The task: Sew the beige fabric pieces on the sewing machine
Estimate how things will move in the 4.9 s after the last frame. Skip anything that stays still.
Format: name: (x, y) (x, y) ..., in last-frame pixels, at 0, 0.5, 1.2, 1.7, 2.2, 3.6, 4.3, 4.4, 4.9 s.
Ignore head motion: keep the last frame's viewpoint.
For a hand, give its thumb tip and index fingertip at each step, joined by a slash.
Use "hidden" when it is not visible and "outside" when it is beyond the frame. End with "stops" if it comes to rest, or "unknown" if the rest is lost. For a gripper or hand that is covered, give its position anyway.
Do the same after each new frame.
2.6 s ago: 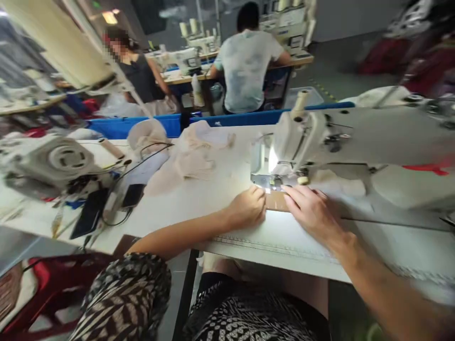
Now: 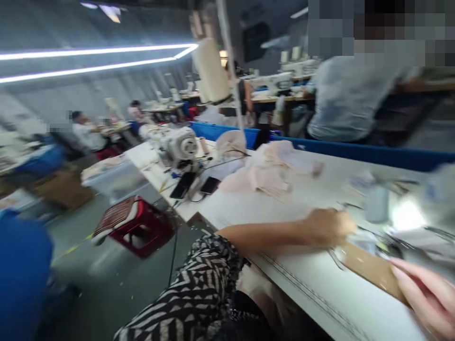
sheer beige fabric piece: (323, 242) (314, 256) (277, 231) (277, 231) (277, 231) hidden hidden hidden hidden
sheer beige fabric piece: hidden hidden hidden (263, 183) (268, 218) (313, 242) (314, 243) (312, 242) (280, 220)
left hand: (343, 233)/(341, 238) (356, 261)/(340, 256) (274, 200)/(273, 200) (270, 170)/(270, 177) (292, 218)/(278, 219) (337, 240)/(332, 239) (336, 238)/(334, 239) (337, 239)/(334, 239) (337, 246)/(338, 251)

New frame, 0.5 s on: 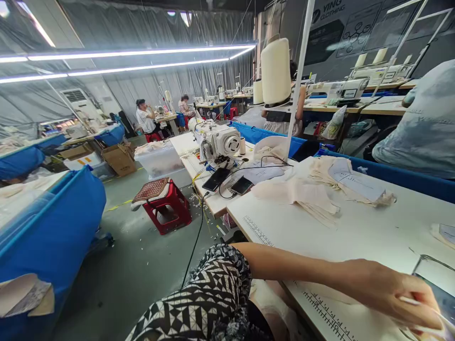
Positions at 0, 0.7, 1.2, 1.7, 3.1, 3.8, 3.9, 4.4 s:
sheer beige fabric piece: (377, 308) (323, 258) (323, 258) (323, 258) hidden hidden hidden hidden
sheer beige fabric piece: hidden hidden (301, 200) (305, 240) (358, 289) (359, 289) (357, 288) (316, 247)
left hand: (425, 340)/(399, 322) (311, 221)/(309, 221) (314, 188)/(311, 195) (339, 250)/(316, 245) (398, 301)/(389, 296) (396, 298)/(393, 297) (398, 298)/(394, 297) (397, 308)/(396, 315)

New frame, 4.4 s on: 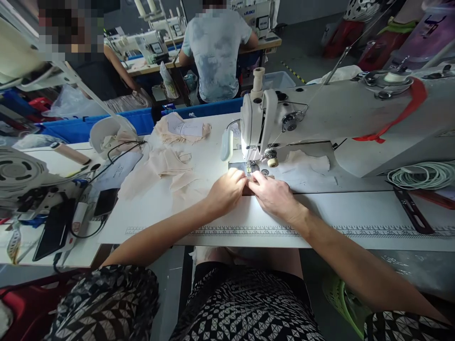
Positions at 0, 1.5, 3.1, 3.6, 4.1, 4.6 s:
sheer beige fabric piece: (203, 189) (204, 188) (215, 222) (218, 249) hidden hidden
left hand: (241, 184)/(243, 186) (247, 185)/(246, 183) (210, 207)/(205, 210) (201, 237)/(193, 247) (206, 253)/(209, 242) (278, 188)/(285, 183)
right hand: (256, 187)/(249, 185) (265, 162)/(263, 174) (234, 244)/(224, 233) (250, 234)/(250, 247) (264, 269)/(261, 267) (302, 173)/(300, 174)

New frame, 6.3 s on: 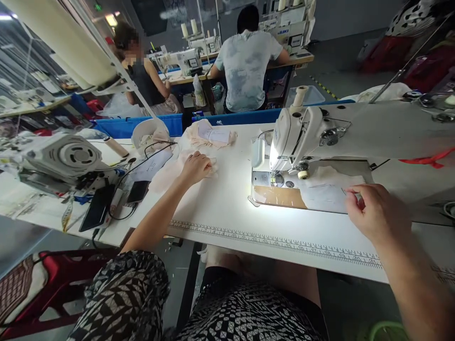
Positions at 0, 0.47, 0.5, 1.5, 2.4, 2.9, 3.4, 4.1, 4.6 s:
sheer beige fabric piece: (199, 169) (199, 172) (200, 171) (249, 196) (247, 199) (249, 198) (250, 198) (249, 198) (232, 202)
left hand: (207, 166)/(208, 170) (210, 170)/(212, 169) (210, 170)/(211, 170) (266, 190)/(259, 189) (254, 190)/(249, 190) (261, 189)/(255, 190) (263, 190)/(256, 191) (261, 189)/(258, 192) (261, 202)/(269, 197)

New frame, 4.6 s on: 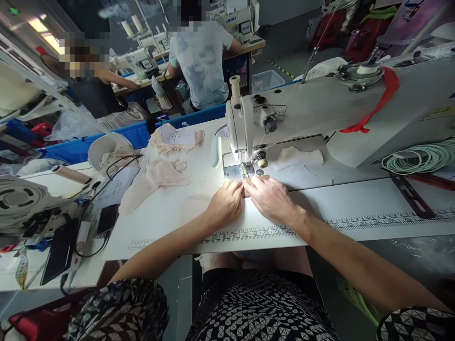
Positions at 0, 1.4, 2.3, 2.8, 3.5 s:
sheer beige fabric piece: (213, 203) (214, 198) (221, 194) (227, 196) (202, 204)
left hand: (241, 195)/(247, 189) (242, 186)/(248, 180) (230, 175)/(230, 179) (233, 179)/(234, 181) (214, 188)/(213, 190)
right hand: (251, 190)/(245, 185) (259, 164)/(262, 174) (251, 179)/(245, 179) (250, 186)/(241, 179) (251, 187)/(251, 194)

